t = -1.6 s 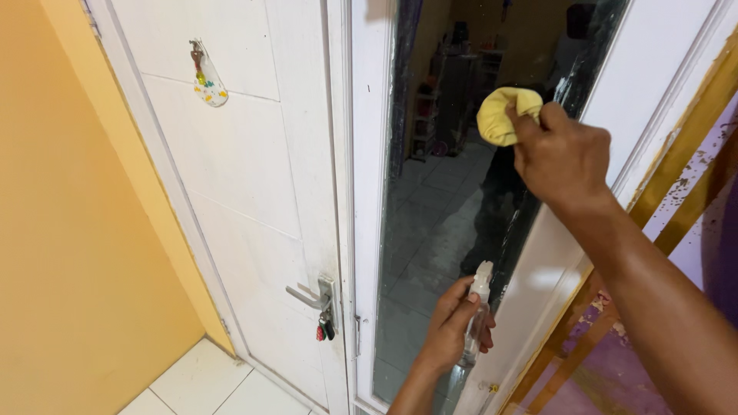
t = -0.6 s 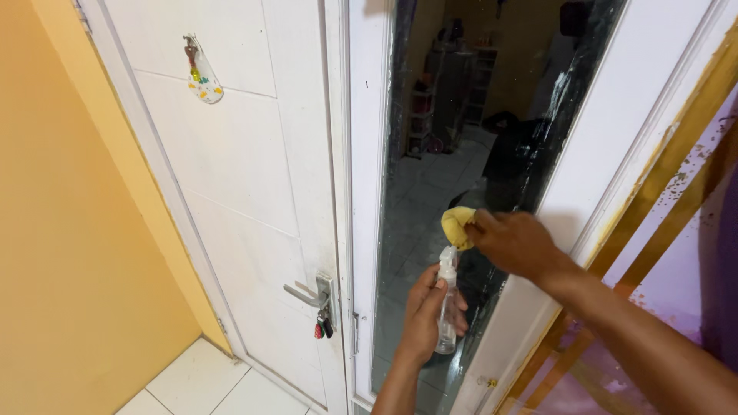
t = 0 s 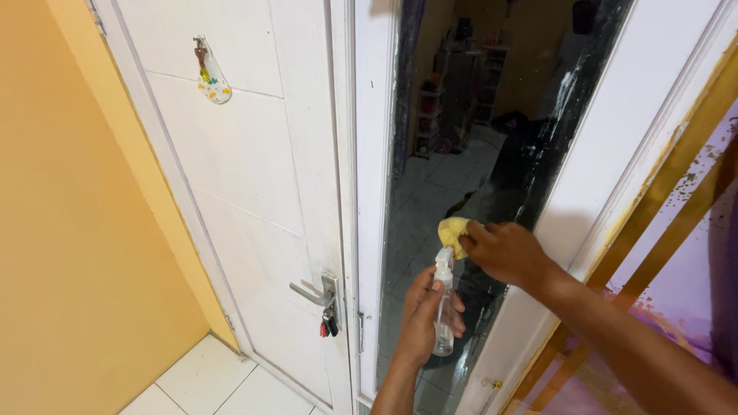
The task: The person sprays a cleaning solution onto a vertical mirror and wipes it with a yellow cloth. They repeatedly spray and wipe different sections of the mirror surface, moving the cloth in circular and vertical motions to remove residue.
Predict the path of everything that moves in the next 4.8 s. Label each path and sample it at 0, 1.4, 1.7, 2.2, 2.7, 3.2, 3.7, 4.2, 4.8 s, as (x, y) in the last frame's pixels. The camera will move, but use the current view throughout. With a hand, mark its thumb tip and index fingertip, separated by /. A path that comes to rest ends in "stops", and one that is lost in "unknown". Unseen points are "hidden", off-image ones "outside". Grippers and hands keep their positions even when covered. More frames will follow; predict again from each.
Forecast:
yellow cloth: (454, 234) (466, 171) (476, 134) (524, 73) (449, 181) (443, 202) (443, 154) (479, 68) (471, 68)
clear spray bottle: (443, 303) (437, 306) (435, 304) (431, 305) (430, 307) (424, 301) (416, 292) (404, 292) (405, 287)
left hand: (437, 281)/(450, 265) (431, 283)/(444, 267) (431, 282)/(444, 264) (426, 283)/(439, 266) (425, 282)/(439, 266) (416, 280)/(431, 262) (401, 283)/(412, 254) (389, 272)/(412, 250) (387, 264)/(414, 244)
right hand: (475, 244)/(468, 236) (486, 172)/(480, 161) (495, 154)/(482, 130) (532, 112)/(526, 76) (466, 188)/(467, 178) (458, 203)/(452, 193) (465, 173)/(449, 154) (493, 102)/(485, 71) (479, 92)/(477, 64)

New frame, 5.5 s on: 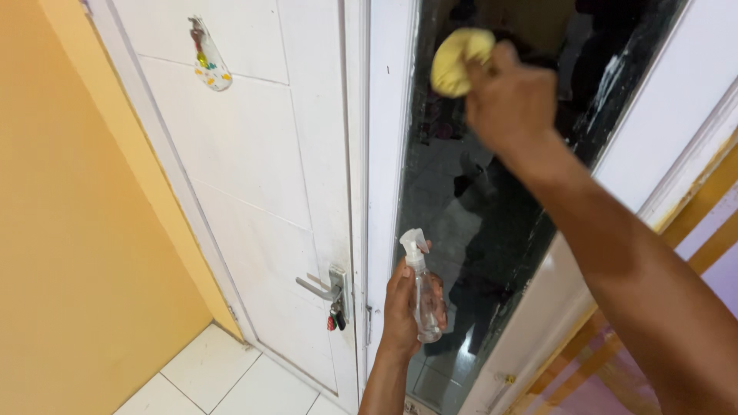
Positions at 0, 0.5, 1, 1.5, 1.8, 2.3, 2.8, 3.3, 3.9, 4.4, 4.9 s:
yellow cloth: (459, 61) (460, 45) (436, 141) (417, 195) (471, 98) (420, 222) (415, 242) (446, 185) (458, 185) (467, 194) (460, 260)
clear spray bottle: (422, 288) (414, 290) (413, 292) (414, 293) (412, 296) (401, 295) (401, 290) (401, 294) (405, 292) stops
left hand: (405, 264)/(430, 244) (398, 266)/(422, 243) (396, 270)/(419, 246) (397, 269)/(421, 247) (396, 274)/(419, 251) (382, 272)/(406, 254) (384, 269)/(407, 252) (385, 272)/(408, 251) (389, 269)/(410, 251) (395, 268)/(413, 251) (396, 273)/(413, 254)
right hand: (471, 89)/(459, 63) (475, 73)/(462, 52) (461, 151)/(448, 137) (428, 196)/(434, 191) (477, 126)/(472, 94) (432, 234)/(426, 217) (422, 258)/(418, 239) (454, 208)/(450, 180) (463, 206)/(462, 180) (473, 217)/(472, 190) (467, 277)/(467, 249)

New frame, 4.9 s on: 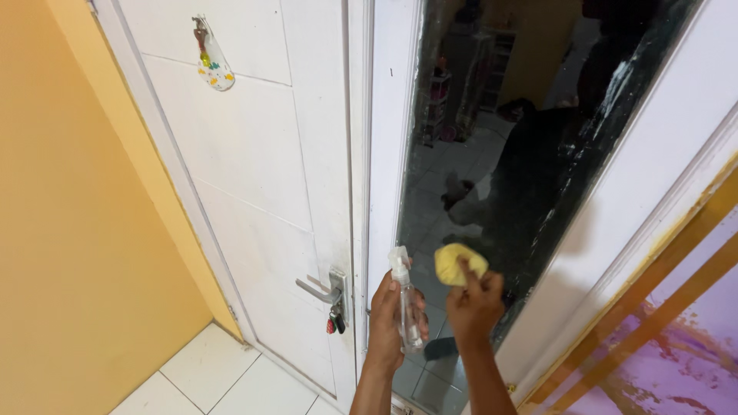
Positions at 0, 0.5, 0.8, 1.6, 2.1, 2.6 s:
yellow cloth: (459, 264) (471, 254) (507, 214) (529, 193) (521, 236) (510, 280)
clear spray bottle: (406, 301) (413, 301) (412, 299) (421, 305) (418, 303) (425, 308)
left hand: (393, 277)/(411, 258) (400, 277)/(419, 258) (401, 275)/(419, 257) (410, 280)/(428, 262) (408, 279)/(425, 260) (416, 283)/(433, 264)
right hand: (466, 281)/(466, 253) (472, 270)/(477, 245) (505, 239)/(511, 206) (531, 225)/(532, 189) (516, 262)/(529, 229) (511, 298)/(516, 271)

